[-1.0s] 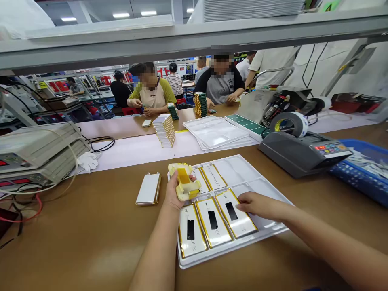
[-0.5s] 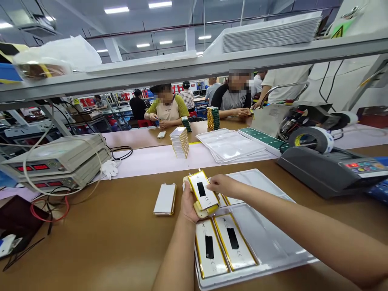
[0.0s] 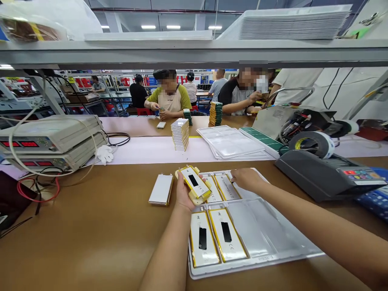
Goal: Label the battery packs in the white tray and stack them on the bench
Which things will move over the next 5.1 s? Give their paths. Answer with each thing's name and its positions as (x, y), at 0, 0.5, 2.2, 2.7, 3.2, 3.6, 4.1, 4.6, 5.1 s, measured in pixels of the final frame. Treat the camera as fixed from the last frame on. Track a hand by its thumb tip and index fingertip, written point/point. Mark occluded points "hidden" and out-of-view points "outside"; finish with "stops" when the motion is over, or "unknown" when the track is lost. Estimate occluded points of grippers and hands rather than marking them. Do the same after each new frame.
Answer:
yellow plastic jig: (193, 188) (195, 192) (167, 183) (169, 182) (193, 206) (198, 208) (185, 198) (188, 200) (186, 203)
battery pack with black tape: (195, 183) (193, 183) hidden hidden (157, 192) stops
battery pack with black tape: (226, 234) (226, 234) (231, 227) (220, 210) (210, 195) (197, 193) (184, 192) (186, 191) hidden
plain white battery pack: (227, 187) (207, 169) hidden hidden hidden hidden hidden hidden hidden
plain white battery pack: (213, 191) (213, 191) (213, 191) (213, 191) (212, 190) (211, 190) (210, 190) (207, 171) (183, 191)
left hand: (180, 172)/(197, 172) (181, 172)/(198, 171) (171, 184)/(163, 172) (181, 178)/(171, 181) (187, 186)/(208, 187) (178, 183)/(201, 180) (167, 182)/(184, 181) (169, 182)/(188, 180) (159, 185)/(185, 178)
right hand: (232, 179)/(235, 181) (206, 167)/(207, 171) (238, 218)/(236, 221) unknown

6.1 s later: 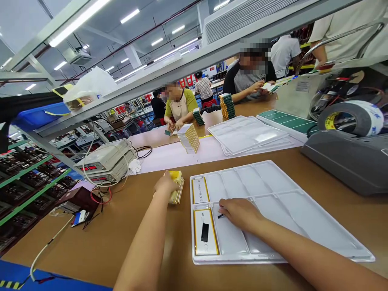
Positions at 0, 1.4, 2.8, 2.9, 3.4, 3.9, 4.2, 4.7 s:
yellow plastic jig: (175, 184) (204, 189) (193, 193) (191, 193) (193, 196) (189, 193) (164, 178) (169, 182)
white compartment tray: (261, 209) (261, 209) (261, 209) (261, 209) (261, 209) (261, 209) (261, 209) (279, 206)
battery pack with black tape: (205, 232) (232, 231) (195, 189) (192, 188) hidden hidden hidden hidden
plain white battery pack: (199, 190) (199, 190) (211, 189) (211, 188) (188, 188) (189, 187) hidden hidden
thin black stick tool: (221, 216) hidden hidden hidden (203, 179) (243, 193) (240, 199) (251, 199)
left hand: (180, 190)/(169, 172) (199, 183)/(206, 180) (183, 179)/(196, 181) (181, 180)/(194, 179) (176, 183)/(191, 175) (190, 185)/(193, 176) (170, 173)/(166, 165) (175, 181)/(168, 174)
right hand: (223, 208)/(226, 212) (233, 219)/(238, 227) (214, 181)/(220, 188) (215, 181)/(219, 184) (196, 180)/(202, 184) (246, 191)/(250, 195) (243, 194)/(244, 198) (252, 202)/(252, 198)

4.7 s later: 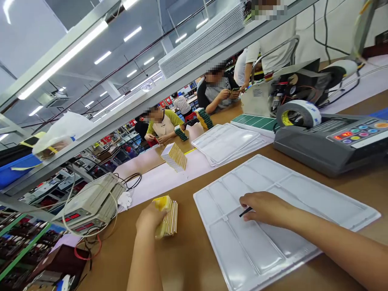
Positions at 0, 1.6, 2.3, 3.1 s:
yellow plastic jig: (161, 213) (221, 229) (215, 204) (215, 204)
white compartment tray: (270, 214) (225, 178) (223, 136) (216, 148)
thin black stick tool: (246, 212) (221, 164) (213, 132) (203, 140)
left hand: (168, 211)/(159, 204) (225, 212)/(221, 204) (203, 194)/(208, 195) (198, 195)/(204, 191)
right hand: (246, 215)/(246, 210) (225, 165)/(226, 166) (215, 134)/(217, 132) (209, 141)/(209, 140)

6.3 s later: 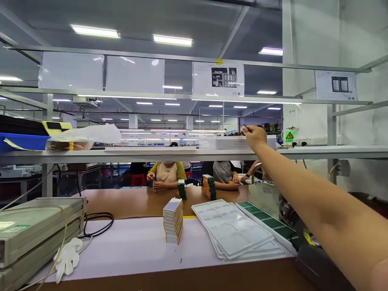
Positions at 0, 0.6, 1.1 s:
thin black stick tool: (246, 127) outside outside
right hand: (241, 127)/(240, 132) outside outside

